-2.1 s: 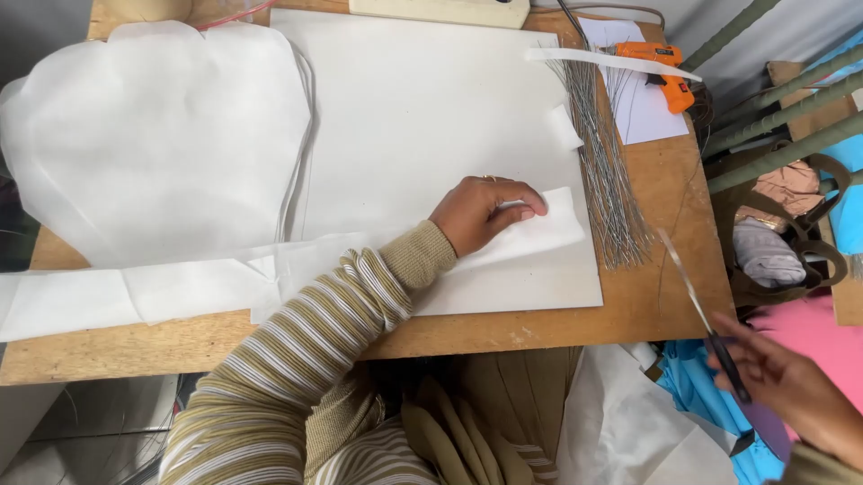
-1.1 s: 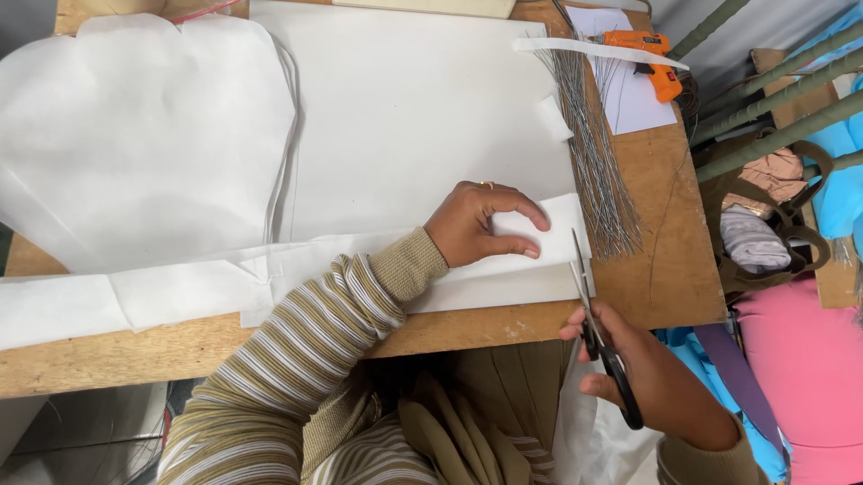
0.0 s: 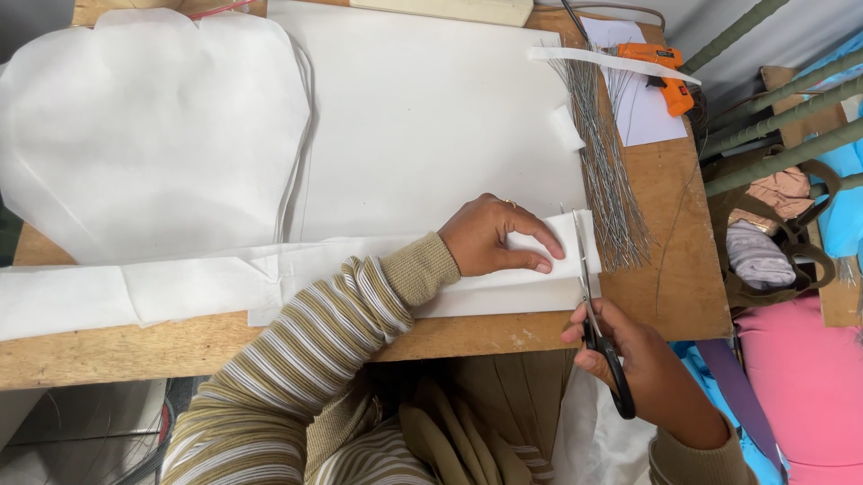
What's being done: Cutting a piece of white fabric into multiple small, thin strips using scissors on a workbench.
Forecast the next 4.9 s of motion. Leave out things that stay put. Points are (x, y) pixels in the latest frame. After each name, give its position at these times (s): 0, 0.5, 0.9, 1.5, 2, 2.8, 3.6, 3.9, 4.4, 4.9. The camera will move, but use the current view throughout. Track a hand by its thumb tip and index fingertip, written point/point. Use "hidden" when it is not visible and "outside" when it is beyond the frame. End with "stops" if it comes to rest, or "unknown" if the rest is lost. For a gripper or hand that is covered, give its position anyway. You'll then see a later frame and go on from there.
black-handled scissors: (591, 313) (590, 310) (589, 309) (587, 309) (584, 301) (584, 297) (642, 222) (629, 263) (583, 329) (577, 314)
left hand: (552, 270)/(559, 256) (551, 267)/(556, 252) (550, 263)/(555, 249) (551, 278)/(560, 262) (550, 273)/(558, 258) (550, 280)/(558, 264) (530, 286)/(543, 275) (523, 276)/(547, 257) (526, 278)/(548, 261) (527, 279)/(548, 265)
right hand: (576, 351)/(573, 324) (575, 347)/(577, 334) (572, 347)/(580, 339) (574, 341)/(572, 333) (567, 340)/(573, 334) (567, 333)/(575, 331) (574, 252)/(612, 235) (583, 305)/(608, 269) (550, 379)/(561, 328) (550, 359)/(554, 325)

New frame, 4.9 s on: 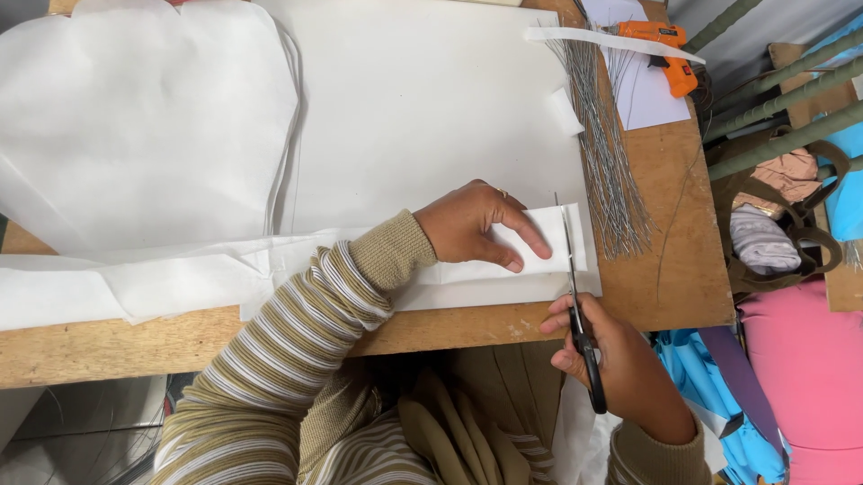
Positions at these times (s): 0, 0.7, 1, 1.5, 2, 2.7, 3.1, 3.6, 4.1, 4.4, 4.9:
black-handled scissors: (576, 304) (576, 304) (574, 305) (575, 304) (575, 306) (573, 303) (572, 299) (619, 296) (564, 318) stops
right hand: (548, 350)/(553, 316) (554, 348)/(557, 326) (551, 344)/(560, 332) (555, 343)/(564, 340) (554, 344)/(561, 340) (552, 337)/(559, 338) (550, 335)/(559, 338) (611, 338)/(583, 311) (540, 360)/(543, 333) stops

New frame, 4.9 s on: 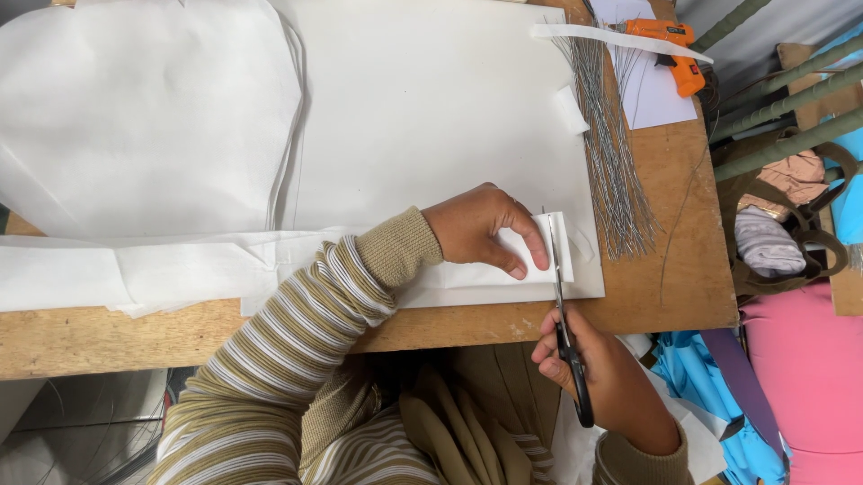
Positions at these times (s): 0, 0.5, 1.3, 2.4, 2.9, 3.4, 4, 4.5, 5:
black-handled scissors: (562, 315) (563, 316) (565, 313) (563, 313) (561, 309) (560, 304) (631, 254) (658, 248) (607, 323)
left hand: (527, 278)/(544, 265) (527, 278)/(544, 265) (529, 275)/(547, 263) (532, 275)/(545, 266) (532, 272)/(545, 263) (532, 282)/(545, 273) (535, 285)/(552, 275) (500, 285)/(529, 271) (489, 270)/(516, 257)
right hand: (536, 357)/(544, 335) (540, 358)/(543, 334) (536, 353)/(547, 339) (541, 348)/(545, 348) (538, 345)/(545, 348) (534, 337)/(542, 342) (555, 286)/(589, 278) (573, 266)/(611, 265) (584, 380)/(565, 336)

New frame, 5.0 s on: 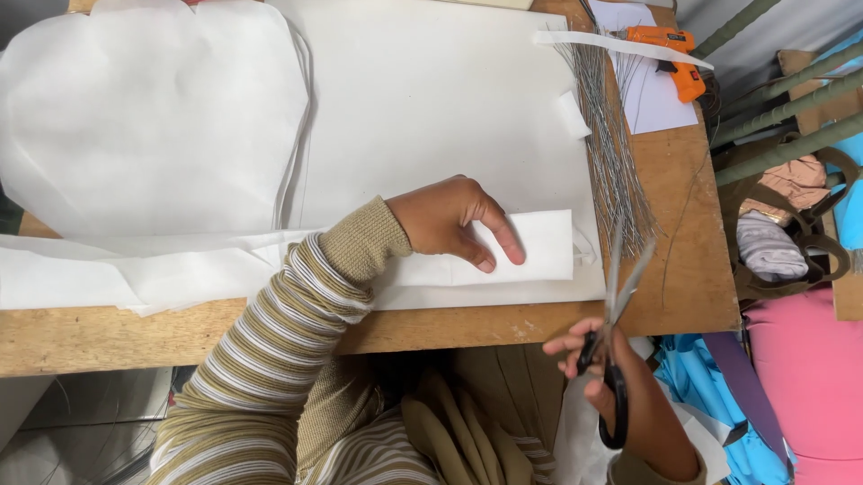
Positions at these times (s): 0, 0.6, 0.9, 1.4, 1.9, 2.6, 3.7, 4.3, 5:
black-handled scissors: (610, 326) (557, 324) (559, 324) (558, 322) (558, 322) (559, 319) (558, 317) (559, 307) (549, 331)
left hand: (493, 272)/(519, 259) (495, 279)/(519, 266) (494, 278)/(520, 265) (494, 276)/(521, 264) (494, 275)/(519, 262) (493, 274)/(520, 260) (495, 297)/(523, 286) (494, 287)/(521, 275) (497, 281)/(523, 268)
right hand: (587, 382)/(568, 339) (532, 368)/(529, 335) (537, 367)/(531, 334) (536, 361)/(533, 336) (530, 361)/(538, 350) (534, 357)/(538, 356) (536, 349)/(537, 350) (532, 343)/(539, 344) (522, 373)/(522, 344)

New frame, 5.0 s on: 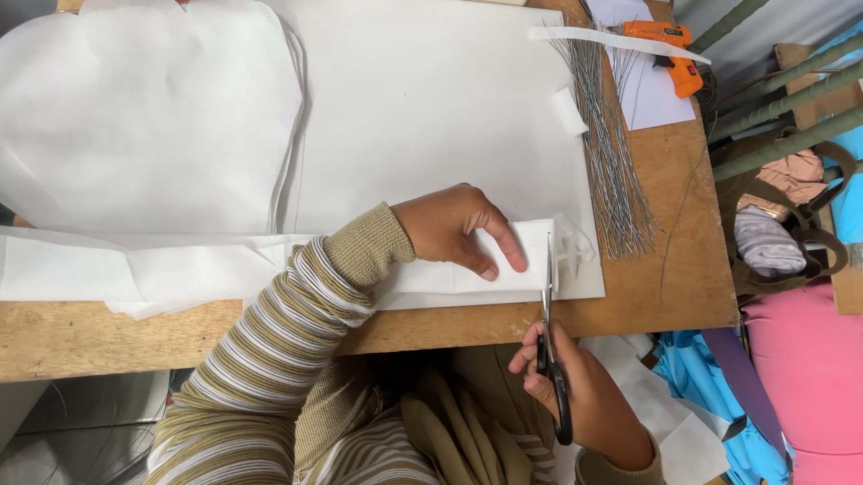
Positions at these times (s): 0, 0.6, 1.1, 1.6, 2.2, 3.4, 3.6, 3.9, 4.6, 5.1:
black-handled scissors: (549, 329) (548, 325) (548, 324) (547, 322) (549, 321) (547, 315) (549, 309) (552, 326) (534, 325) (533, 325)
left hand: (496, 279)/(521, 266) (496, 280)/(522, 266) (498, 279)/(523, 266) (496, 276)/(522, 263) (498, 289)/(525, 276) (498, 295)/(525, 284) (497, 292)/(524, 281) (494, 266)/(517, 249) (494, 276)/(515, 265) (494, 276)/(516, 265)
right hand: (522, 371)/(522, 342) (523, 364)/(523, 345) (523, 363)/(524, 343) (522, 359)/(529, 355) (526, 356)/(530, 355) (521, 349)/(527, 351) (520, 344)/(527, 347) (533, 378)/(523, 347) (509, 367)/(511, 344) (508, 365)/(513, 343)

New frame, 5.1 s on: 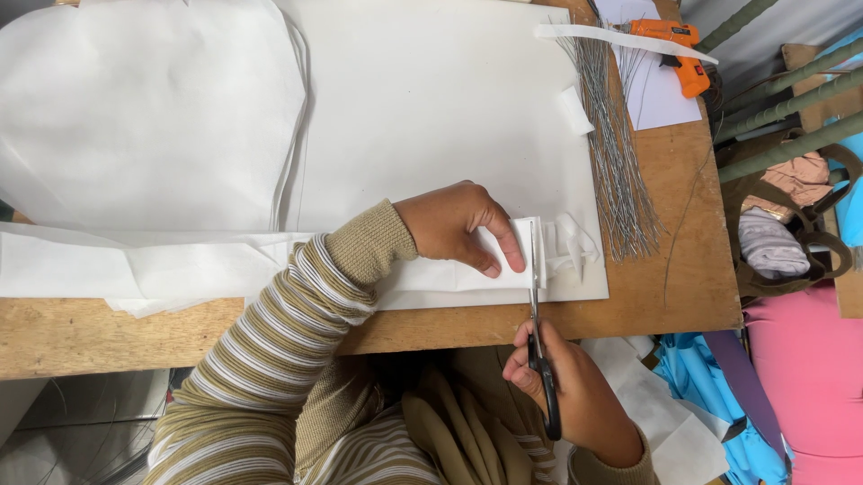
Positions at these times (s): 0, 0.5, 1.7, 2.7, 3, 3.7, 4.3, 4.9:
black-handled scissors: (537, 326) (537, 324) (538, 322) (540, 313) (633, 292) (645, 236) (592, 314) (535, 326)
long folded white fabric strip: (279, 257) (279, 257) (282, 259) (283, 259) (266, 256) (255, 266) (242, 254) (248, 256)
left hand: (498, 276)/(520, 266) (498, 275)/(520, 264) (500, 289)/(523, 278) (500, 294)/(523, 284) (497, 283)/(518, 276) (477, 289)/(500, 289) (468, 261)/(496, 253) (470, 274)/(499, 267)
right hand: (511, 366)/(516, 344) (511, 363)/(517, 351) (515, 358)/(521, 357) (513, 349)/(522, 352) (576, 330)/(594, 319) (552, 268)/(595, 265) (571, 367)/(553, 335) (511, 370)/(512, 344)

